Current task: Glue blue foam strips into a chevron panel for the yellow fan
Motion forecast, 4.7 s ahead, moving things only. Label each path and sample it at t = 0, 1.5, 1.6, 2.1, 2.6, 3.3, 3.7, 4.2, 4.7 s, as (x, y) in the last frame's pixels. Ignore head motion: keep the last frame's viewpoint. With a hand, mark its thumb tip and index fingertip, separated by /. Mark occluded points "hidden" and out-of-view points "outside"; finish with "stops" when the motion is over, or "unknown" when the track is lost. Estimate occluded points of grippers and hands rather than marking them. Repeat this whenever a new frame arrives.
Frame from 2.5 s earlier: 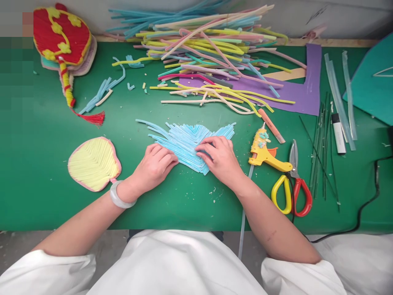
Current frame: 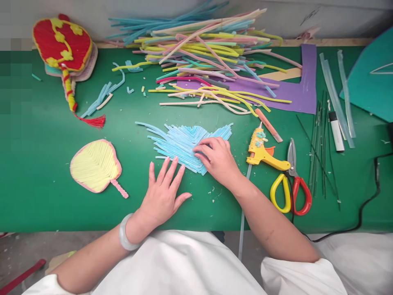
red and yellow scissors: (292, 179) (290, 178) (290, 178) (289, 178) (305, 183) (314, 183) (300, 177) (305, 176) (300, 173)
left hand: (189, 192)/(186, 166) (185, 187)/(192, 176) (187, 186)/(194, 175) (195, 182)/(194, 184) (187, 175)/(186, 179) (194, 177)/(191, 182) (198, 183)/(198, 182) (193, 183)/(193, 182) (190, 183)/(189, 186)
right hand: (196, 154)/(194, 151) (295, 195)/(298, 186) (292, 196)/(300, 184) (284, 196)/(299, 181) (298, 192)/(318, 180) (307, 192)/(328, 181) (299, 185)/(312, 174) (291, 192)/(289, 196) (296, 184)/(309, 179)

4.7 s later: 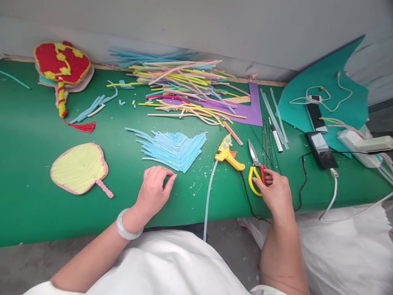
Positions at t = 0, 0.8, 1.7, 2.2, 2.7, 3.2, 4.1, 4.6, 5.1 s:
red and yellow scissors: (258, 168) (276, 169) (220, 201) (216, 204) (213, 202) stops
left hand: (174, 176)/(173, 179) (169, 175)/(168, 180) (179, 141)/(176, 132) (186, 141)/(178, 133) (186, 142)/(178, 136) (186, 142)/(178, 135) (186, 142)/(179, 135) (185, 137)/(181, 129) (175, 161)/(180, 170)
right hand: (255, 176)/(264, 172) (265, 168)/(271, 164) (214, 194)/(208, 204) (208, 198)/(205, 209) (201, 198)/(206, 210) (199, 196)/(202, 206) (202, 198)/(202, 205) (203, 197)/(202, 203) (203, 196)/(202, 202)

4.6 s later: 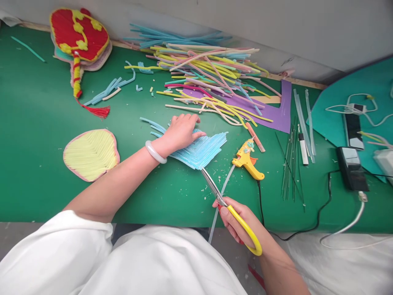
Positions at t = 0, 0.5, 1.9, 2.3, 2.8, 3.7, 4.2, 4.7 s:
blue chevron strip panel: (195, 147) (194, 145) (193, 150) (194, 151) (196, 153) (200, 156) (200, 156) (195, 154)
red and yellow scissors: (228, 209) (228, 208) (230, 225) (230, 228) (230, 229) (228, 227) (228, 226) (228, 233)
left hand: (203, 134)/(199, 125) (194, 163)/(196, 171) (191, 156)/(195, 160) (192, 157)/(196, 159) (194, 161)/(195, 165) (196, 165)/(195, 169) (198, 165)/(197, 170) (196, 163)/(196, 174)
right hand: (219, 205)/(214, 209) (219, 204)/(214, 208) (223, 229)/(212, 220) (225, 235)/(210, 224) (226, 236)/(211, 226) (225, 234)/(210, 226) (219, 236)/(212, 227) (219, 243)/(209, 226)

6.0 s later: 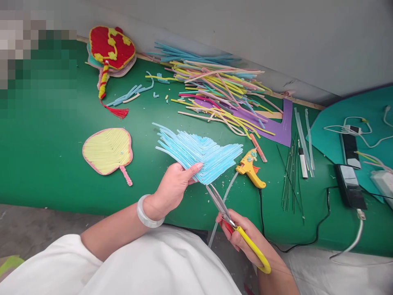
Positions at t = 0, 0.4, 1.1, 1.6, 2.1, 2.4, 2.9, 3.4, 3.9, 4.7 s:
blue chevron strip panel: (201, 156) (202, 157) (204, 158) (207, 160) (188, 148) (185, 150) stops
red and yellow scissors: (235, 227) (234, 227) (234, 226) (233, 229) (240, 193) (230, 182) (226, 176) (232, 157) (229, 146) (228, 148)
left hand: (208, 163)/(201, 178) (209, 165)/(201, 179) (211, 166)/(207, 173) (210, 167)/(196, 181) (198, 155)/(199, 158) (190, 155)/(188, 164) (175, 169)/(177, 174) (174, 166)/(165, 176) (180, 174)/(166, 185) (181, 170)/(189, 161)
right hand: (233, 234)/(219, 227) (232, 231)/(217, 225) (227, 232)/(220, 227) (221, 237)/(218, 228) (233, 198)/(238, 188) (227, 189)/(234, 176) (222, 181)/(232, 170) (226, 161)/(238, 153) (224, 151)/(237, 142) (223, 152)/(235, 142)

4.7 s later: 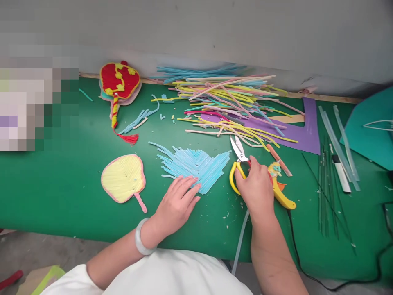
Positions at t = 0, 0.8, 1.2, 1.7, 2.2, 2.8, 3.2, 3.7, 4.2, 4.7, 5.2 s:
blue chevron strip panel: (195, 168) (195, 168) (195, 168) (192, 169) (227, 165) (192, 182) stops
yellow fan with pink trim: (123, 178) (120, 177) (111, 185) (120, 179) (173, 188) (195, 193) stops
left hand: (194, 197)/(202, 187) (133, 183)/(134, 183) (168, 213)/(178, 208) (137, 184)/(128, 167) (184, 202)/(180, 181) (157, 207)/(167, 205) (178, 217)/(190, 211) (188, 217)/(199, 206) (190, 213)/(200, 206) (195, 212)/(200, 206) (195, 212)/(199, 207)
right hand: (238, 169)/(250, 157) (219, 184)/(220, 178) (220, 184)/(227, 175) (205, 178)/(212, 179) (241, 174)/(241, 162) (207, 189)/(209, 194) (210, 186)/(215, 193) (209, 187)/(214, 194) (219, 206)/(212, 200) (207, 208)/(204, 201) (207, 210)/(204, 200)

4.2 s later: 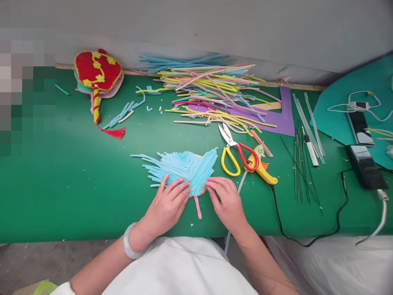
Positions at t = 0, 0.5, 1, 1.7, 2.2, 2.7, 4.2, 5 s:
left hand: (185, 198)/(194, 191) (189, 197)/(193, 191) (189, 198)/(193, 192) (189, 198)/(193, 193) (189, 200)/(199, 192) (189, 201)/(199, 194) (175, 155)/(182, 144) (180, 161)/(185, 145)
right hand: (211, 188)/(204, 184) (201, 192)/(197, 186) (200, 194)/(197, 185) (202, 195)/(198, 185) (205, 194)/(198, 185) (221, 191)/(214, 184) (181, 195)/(179, 175) (178, 202)/(179, 179)

